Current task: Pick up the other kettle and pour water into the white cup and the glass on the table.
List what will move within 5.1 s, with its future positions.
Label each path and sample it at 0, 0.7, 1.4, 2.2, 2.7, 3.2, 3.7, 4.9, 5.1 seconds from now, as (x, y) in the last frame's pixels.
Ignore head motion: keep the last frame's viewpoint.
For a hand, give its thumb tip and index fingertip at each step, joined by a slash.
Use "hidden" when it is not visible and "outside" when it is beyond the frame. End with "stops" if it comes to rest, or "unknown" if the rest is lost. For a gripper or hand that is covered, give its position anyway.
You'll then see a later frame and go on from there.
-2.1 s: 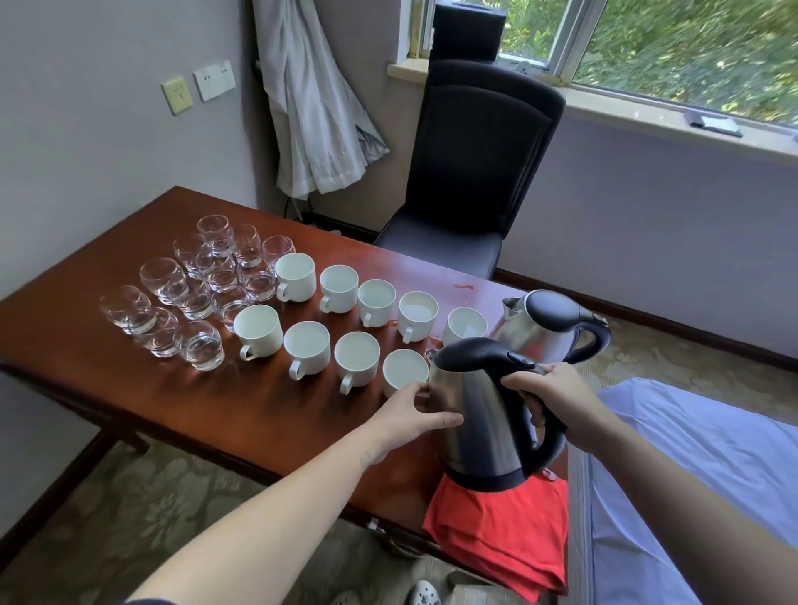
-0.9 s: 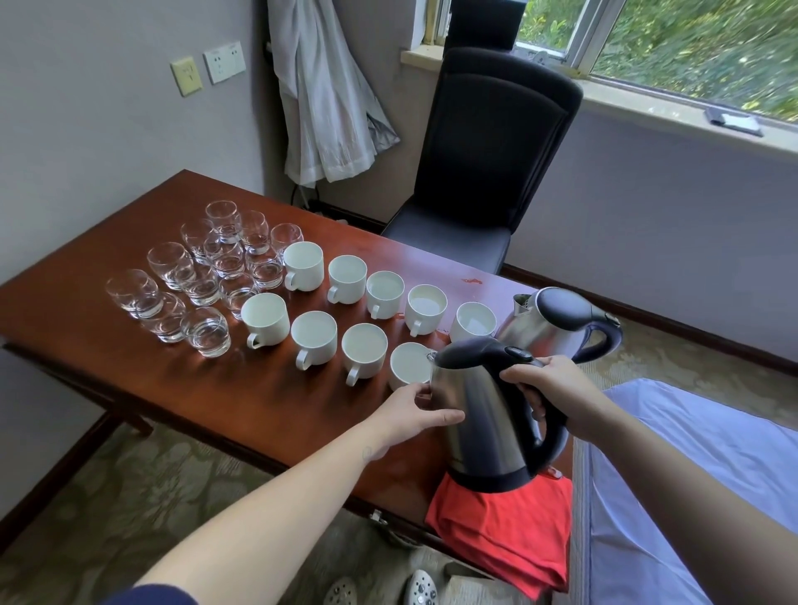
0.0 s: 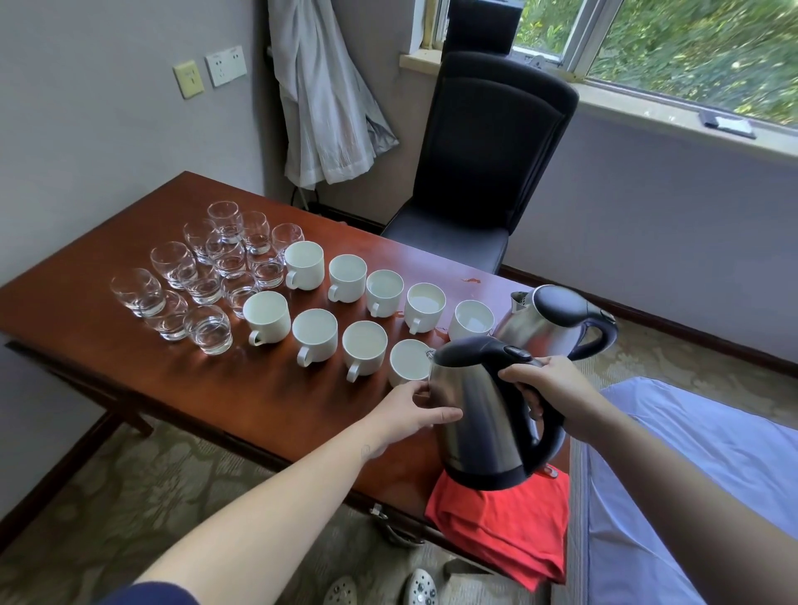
steel kettle with black handle: (484, 413) (464, 406) (390, 392) (371, 382) (363, 391) (363, 392) (361, 390) (327, 366) (322, 364)
left hand: (458, 412)/(447, 390) (436, 405)/(425, 380) (368, 384)/(366, 361) (354, 373)/(359, 360) (348, 382)/(353, 366) (348, 382)/(354, 367) (346, 381)/(353, 366) (309, 363)/(315, 345) (303, 360)/(309, 344)
right hand: (502, 374)/(527, 389) (488, 373)/(514, 390) (418, 357)/(434, 372) (395, 345)/(407, 353) (387, 354)/(398, 362) (387, 354)/(400, 359) (386, 354)/(396, 365) (348, 331)/(353, 346) (340, 327)/(350, 340)

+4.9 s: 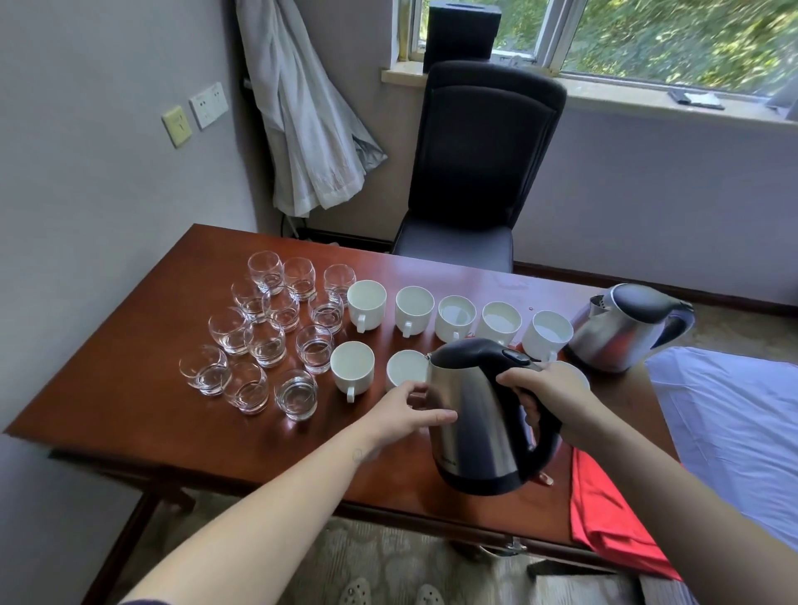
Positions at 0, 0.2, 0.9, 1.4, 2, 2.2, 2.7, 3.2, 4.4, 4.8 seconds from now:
steel kettle with black handle: (479, 417) (471, 416) (467, 421) (466, 422) (466, 425) (467, 426) (467, 428) (458, 421) (396, 405) (389, 406)
left hand: (451, 416)/(437, 393) (445, 414)/(430, 393) (441, 415)/(431, 401) (438, 416)/(433, 403) (439, 417)/(434, 405) (439, 417)/(434, 404) (440, 419)/(433, 405) (432, 416)/(421, 398) (370, 398)/(367, 386) (365, 397)/(362, 387)
right hand: (498, 378)/(527, 396) (488, 374)/(514, 389) (479, 375)/(501, 383) (477, 375)/(499, 382) (477, 377)/(500, 385) (478, 378)/(500, 387) (478, 379)/(501, 387) (472, 380)/(494, 392) (404, 355)/(423, 360) (399, 356)/(417, 361)

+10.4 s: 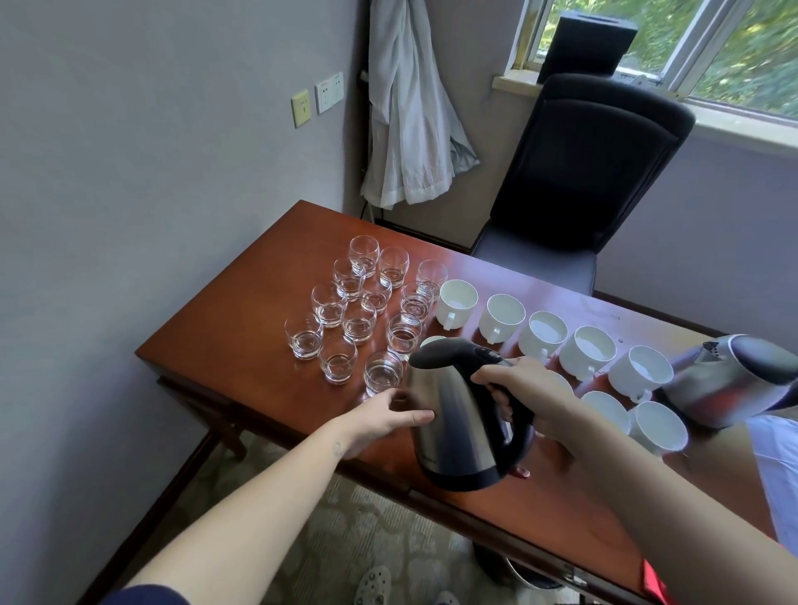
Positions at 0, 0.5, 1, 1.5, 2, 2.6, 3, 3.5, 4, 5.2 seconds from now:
steel kettle with black handle: (458, 413) (441, 414) (434, 411) (434, 411) (439, 419) (429, 421) (387, 412) (363, 404) (357, 398) (347, 395)
left hand: (433, 413)/(424, 399) (416, 403)/(413, 396) (409, 398)/(406, 400) (408, 401)/(407, 401) (414, 410)/(406, 397) (403, 412)/(389, 402) (364, 401)/(359, 388) (343, 389)/(344, 389) (339, 381)/(340, 384) (330, 376)/(329, 379)
right hand: (475, 378)/(491, 385) (449, 366)/(470, 371) (438, 355)/(458, 365) (437, 356)/(457, 366) (451, 372)/(472, 386) (438, 374)/(459, 388) (402, 366)/(418, 383) (378, 354)/(391, 367) (372, 345)/(386, 358) (363, 343)/(374, 354)

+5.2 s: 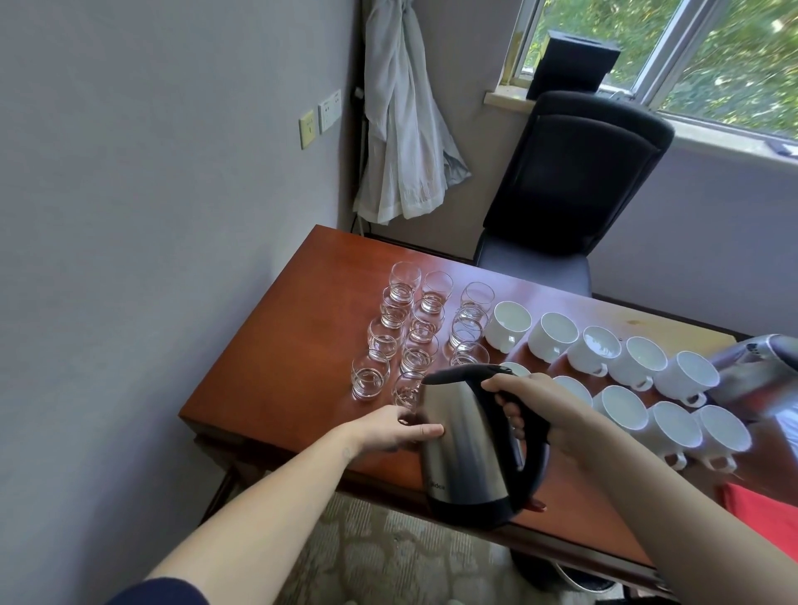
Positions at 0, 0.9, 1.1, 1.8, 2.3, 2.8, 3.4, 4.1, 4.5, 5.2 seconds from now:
steel kettle with black handle: (471, 445) (428, 419) (422, 411) (422, 405) (424, 407) (424, 409) (434, 408) (480, 383) (444, 355) (444, 329)
clear drinking glass: (384, 339) (384, 339) (384, 339) (384, 339) (384, 339) (384, 339) (384, 339) (384, 339) (385, 337) (368, 313)
left hand: (442, 424)/(436, 428) (399, 404)/(398, 400) (395, 396)/(390, 398) (391, 392)/(389, 396) (395, 394)/(392, 400) (400, 394)/(395, 401) (395, 402)/(394, 389) (373, 343)/(364, 324) (381, 352)/(371, 321) (374, 333)/(365, 298)
right hand: (481, 388)/(503, 400) (436, 365)/(457, 378) (428, 356)/(449, 367) (426, 347)/(446, 355) (427, 350)/(447, 358) (430, 351)/(449, 360) (450, 357)/(469, 385) (499, 378)/(520, 392) (462, 355)/(473, 365) (462, 337)/(472, 342)

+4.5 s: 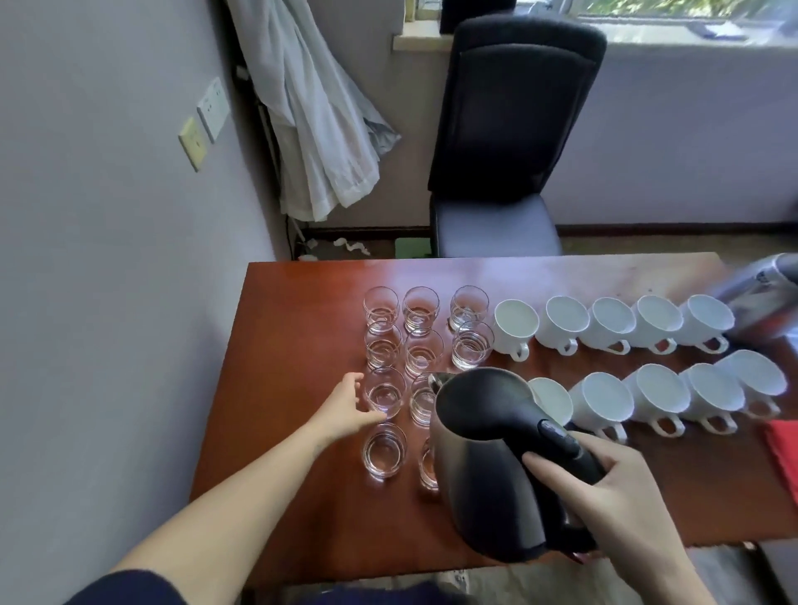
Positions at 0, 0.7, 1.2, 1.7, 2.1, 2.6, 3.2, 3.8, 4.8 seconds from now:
steel kettle with black handle: (496, 464) (497, 448) (479, 444) (505, 430) (507, 432) (515, 420) (510, 419) (512, 426) (513, 417)
clear drinking glass: (384, 393) (358, 382) (359, 378) (373, 383) stops
left hand: (389, 421)/(361, 377) (376, 409)/(350, 365) (386, 415)/(359, 350) (402, 428)/(370, 351) (402, 425)/(371, 351) (397, 432)/(369, 355) (398, 429)/(367, 352) (397, 429)/(369, 357) (398, 430)/(373, 359)
right hand: (523, 460)/(540, 468) (525, 454)/(547, 467) (513, 427)/(534, 424) (490, 392)/(540, 370) (488, 393)/(550, 373) (491, 379)/(554, 361) (481, 374)/(537, 362) (480, 382)/(529, 364) (489, 373)/(544, 354)

